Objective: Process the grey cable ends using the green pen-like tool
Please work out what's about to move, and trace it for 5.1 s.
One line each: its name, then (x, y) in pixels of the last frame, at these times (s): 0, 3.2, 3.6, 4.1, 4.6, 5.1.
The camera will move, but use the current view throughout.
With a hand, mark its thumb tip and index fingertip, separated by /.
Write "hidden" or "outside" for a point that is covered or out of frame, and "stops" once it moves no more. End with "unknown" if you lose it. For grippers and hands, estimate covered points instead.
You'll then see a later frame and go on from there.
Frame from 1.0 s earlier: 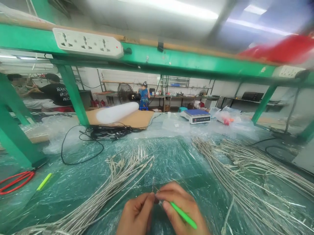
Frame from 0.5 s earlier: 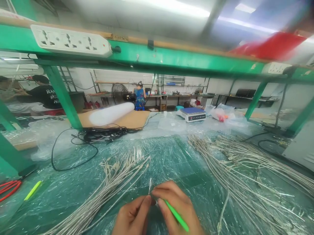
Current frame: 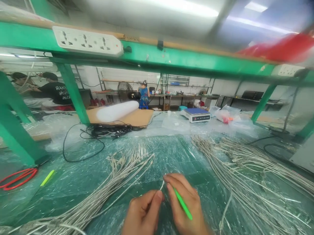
green pen-like tool: (182, 203) (180, 212) (179, 209) (175, 219) (173, 218) (174, 216)
grey braided cable: (161, 187) (158, 188) (151, 192) (149, 183) (148, 183) (153, 186)
left hand: (166, 192)/(164, 217) (162, 191)/(161, 194) (161, 189)/(159, 191) (154, 183)/(152, 187) (157, 184)/(152, 184) (161, 190)/(157, 190)
right hand: (170, 188)/(162, 180) (167, 196)/(161, 194) (166, 199)/(159, 197) (163, 202)/(157, 200) (161, 202)/(155, 198) (163, 200)/(157, 201)

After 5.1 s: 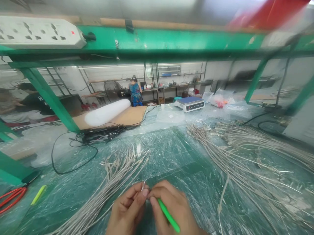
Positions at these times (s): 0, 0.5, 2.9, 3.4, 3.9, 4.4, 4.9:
green pen-like tool: (167, 215) (173, 197) (174, 182) (177, 186) (189, 169) (182, 189) (179, 189)
grey braided cable: (143, 188) (136, 185) hidden (155, 186) (142, 190) (144, 190) (147, 187)
left hand: (151, 191)/(148, 190) (141, 184)/(144, 192) unknown
right hand: (155, 200)/(149, 202) (159, 188)/(152, 183) (160, 181)/(156, 178) (158, 183)/(160, 192) (173, 162)/(171, 172) (163, 180)/(153, 186) (160, 185)/(152, 189)

